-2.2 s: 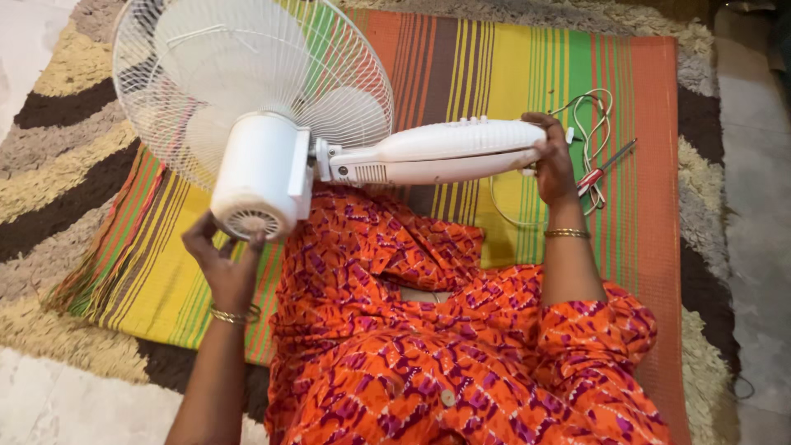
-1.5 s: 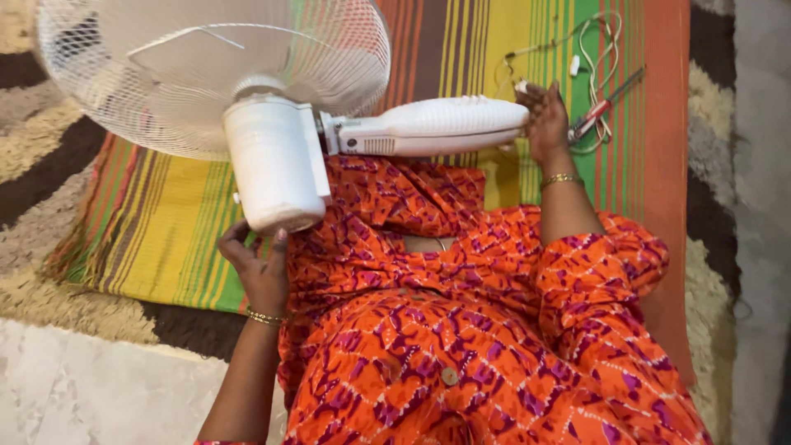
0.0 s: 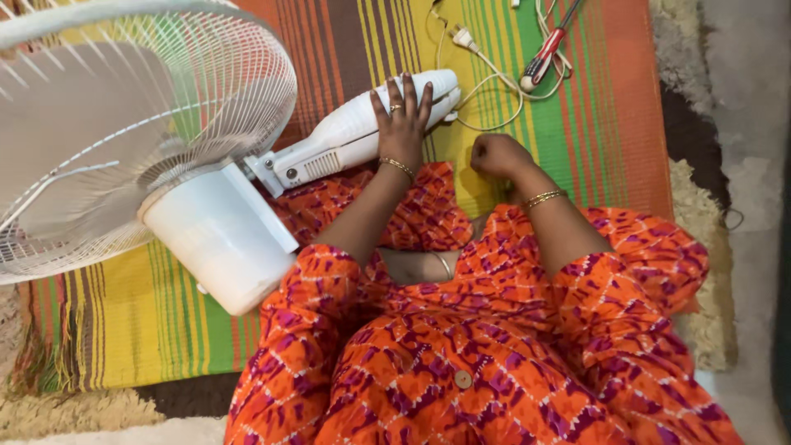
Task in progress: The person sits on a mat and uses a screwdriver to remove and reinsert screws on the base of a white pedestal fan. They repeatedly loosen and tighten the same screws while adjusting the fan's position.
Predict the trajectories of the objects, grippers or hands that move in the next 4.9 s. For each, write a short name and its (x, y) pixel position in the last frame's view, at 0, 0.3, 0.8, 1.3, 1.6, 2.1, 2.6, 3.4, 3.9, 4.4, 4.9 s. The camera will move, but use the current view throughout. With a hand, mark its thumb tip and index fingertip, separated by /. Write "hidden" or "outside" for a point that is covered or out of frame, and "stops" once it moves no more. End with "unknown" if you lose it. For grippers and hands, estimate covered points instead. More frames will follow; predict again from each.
white pedestal fan: (241, 183) (251, 179) (254, 177) (242, 186) (224, 176) (158, 133) (220, 49) (199, 62) (175, 49) (186, 45) (188, 51)
left hand: (414, 136)/(426, 85) (418, 127)/(424, 69) (431, 121)/(437, 62) (428, 109)/(433, 13) (414, 84)/outside (367, 116)/(384, 3) (384, 94)/(423, 55) (397, 102)/(394, 106) (376, 95)/(389, 92) (376, 108)/(392, 108) (375, 115)/(390, 114)
right hand: (475, 164)/(477, 159) (480, 121)/(472, 119) (470, 88)/(455, 100) (472, 65)/(466, 72) (480, 63)/(469, 51) (515, 35)/(508, 32) (479, 86)/(466, 91) (455, 100)/(440, 110) (437, 89)/(424, 102) (431, 94)/(432, 89) (425, 99)/(427, 98)

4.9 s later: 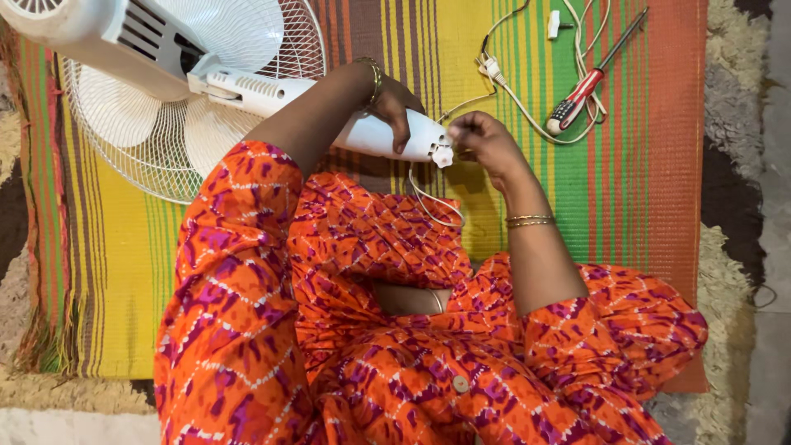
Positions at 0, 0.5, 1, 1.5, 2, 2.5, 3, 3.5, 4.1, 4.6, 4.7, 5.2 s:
white pedestal fan: (204, 82) (202, 86) (209, 71) (229, 69) (258, 64) (254, 62) (234, 64) (235, 59) (239, 55) (236, 49) stops
screwdriver with flag-pattern handle: (588, 85) (588, 85) (588, 85) (588, 85) (588, 85) (597, 72) (602, 69) (568, 124) (477, 165) (468, 152) (464, 147) (452, 141)
left hand: (396, 152)/(413, 143) (395, 160)/(413, 146) (431, 155)/(435, 102) (404, 138)/(401, 124) (427, 127)/(418, 117) (430, 121)/(417, 110) (421, 118)/(418, 111) (413, 114)/(423, 107) (410, 112)/(420, 105) (409, 111)/(418, 103) (409, 111)/(418, 103) (408, 108)/(412, 100)
right hand: (452, 131)/(455, 128) (442, 144)/(436, 128) (446, 143)/(438, 123) (457, 141)/(446, 124) (472, 136)/(473, 124) (546, 117)/(590, 87) (590, 75)/(613, 73) (585, 178)/(594, 151) (483, 203)/(486, 171) (471, 190)/(476, 161) (463, 178)/(469, 149) (438, 179)/(453, 154)

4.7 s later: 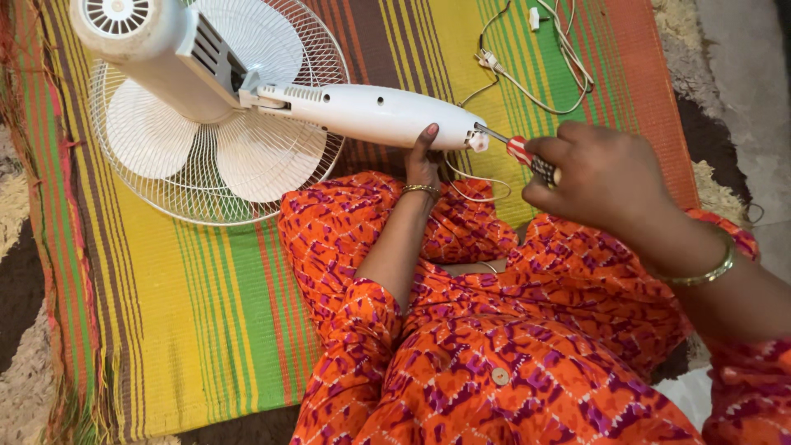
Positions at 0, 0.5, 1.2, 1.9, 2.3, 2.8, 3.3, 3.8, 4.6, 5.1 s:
screwdriver with flag-pattern handle: (519, 150) (511, 148) (517, 137) (506, 135) (510, 135) (509, 134) (507, 143) (504, 148) (506, 147) (509, 140)
left hand: (432, 130)/(431, 122) (428, 127)/(423, 120) (429, 127)/(409, 118) (429, 125)/(409, 116) (431, 124)/(407, 116) (425, 124)/(417, 117) stops
right hand: (533, 178)/(533, 150) (509, 183)/(524, 156) (546, 196)/(543, 140) (516, 157)/(553, 142) (549, 149)/(532, 138) (515, 154)/(534, 105) (514, 147)/(542, 148) (539, 170)/(514, 147) (543, 171)/(510, 152) (516, 148)/(539, 129)

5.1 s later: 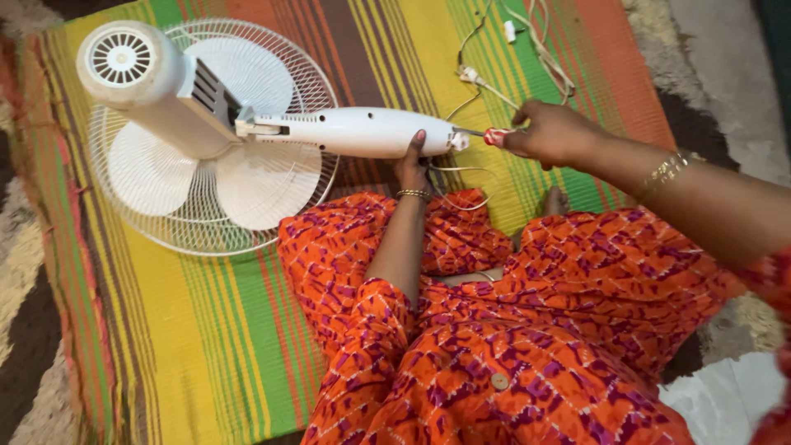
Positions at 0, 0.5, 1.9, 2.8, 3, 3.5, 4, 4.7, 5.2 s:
white pedestal fan: (245, 126) (252, 125) (241, 127) (238, 133) (240, 128) (236, 124) (243, 121) (264, 121) (263, 118)
screwdriver with flag-pattern handle: (494, 137) (493, 139) (485, 139) (505, 99) (567, 55) (562, 82) (553, 89) (580, 100) (580, 100)
left hand: (420, 136)/(409, 131) (426, 135)/(412, 130) (414, 132)/(408, 127) (407, 133)/(405, 126) (407, 136)/(396, 135) (402, 132)/(402, 139) (404, 139)/(392, 148) (205, 278)/(206, 270) (222, 220)/(238, 211)
right hand: (501, 144)/(522, 125) (507, 159)/(510, 132) (516, 166)/(493, 142) (529, 121)/(507, 135) (546, 92)/(568, 62) (541, 100)/(583, 81) (528, 120)/(568, 96) (428, 161)/(426, 120) (312, 141)/(312, 100)

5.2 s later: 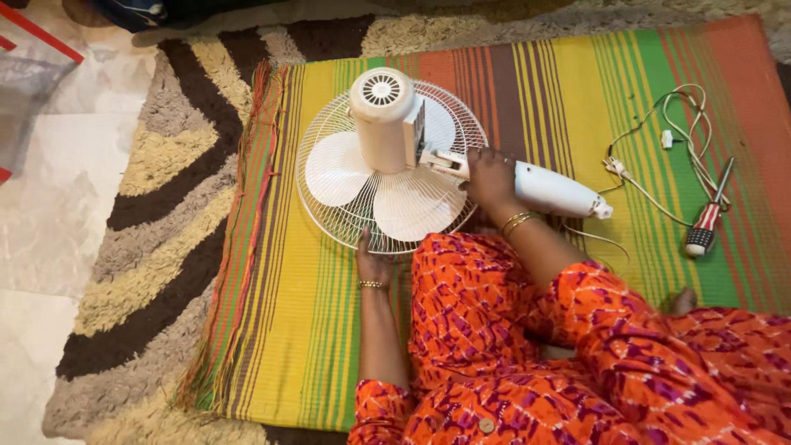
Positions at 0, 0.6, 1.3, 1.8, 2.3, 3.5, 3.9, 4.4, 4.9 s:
white pedestal fan: (428, 158) (473, 131) (622, 121) (611, 151) (604, 161) (618, 184) (637, 127) (635, 131) (646, 135)
left hand: (362, 228)/(369, 226) (451, 231)/(401, 218) (613, 172)/(572, 129) (589, 223)/(542, 193) (593, 247)/(565, 224) (601, 219)/(574, 197) (571, 197)/(582, 191) (560, 198)/(579, 195) (618, 226)/(585, 199)
right hand: (463, 186)/(475, 154) (506, 179)/(521, 147) (598, 158)/(587, 152) (636, 164)/(606, 170) (615, 208)/(612, 205) (647, 219)/(620, 218) (631, 215)/(629, 188) (623, 217)/(621, 192) (642, 221)/(612, 213)

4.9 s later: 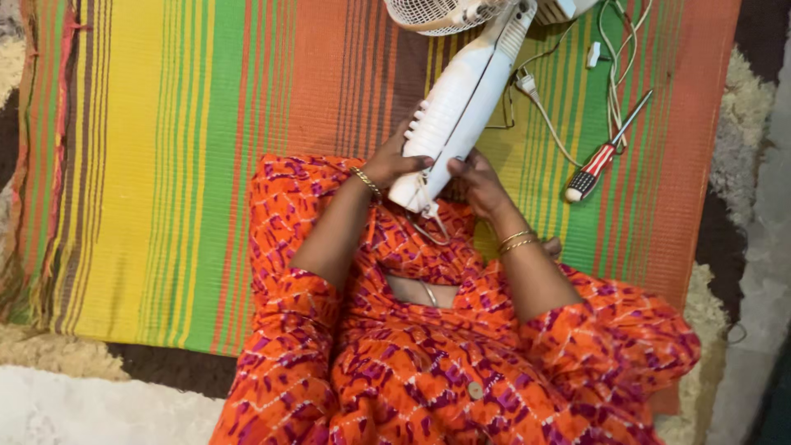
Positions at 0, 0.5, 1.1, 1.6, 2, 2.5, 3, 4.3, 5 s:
white pedestal fan: (492, 49) (477, 32) (473, 30) (481, 38) (541, 55) (547, 61) (564, 60) (625, 44) (634, 46)
left hand: (431, 162)/(423, 119) (430, 155)/(412, 99) (432, 162)/(412, 109) (431, 161)/(418, 92) (436, 161)/(433, 96) (433, 165)/(430, 115) (445, 149)/(424, 102) (483, 89)/(448, 53) (484, 92)/(459, 72)
right hand: (451, 161)/(445, 141) (445, 135)/(463, 105) (423, 92)/(493, 59) (445, 92)/(480, 70) (470, 100)/(495, 90) (477, 106)/(491, 101) (576, 127)/(572, 128) (647, 137)/(651, 89) (600, 131)/(644, 94)

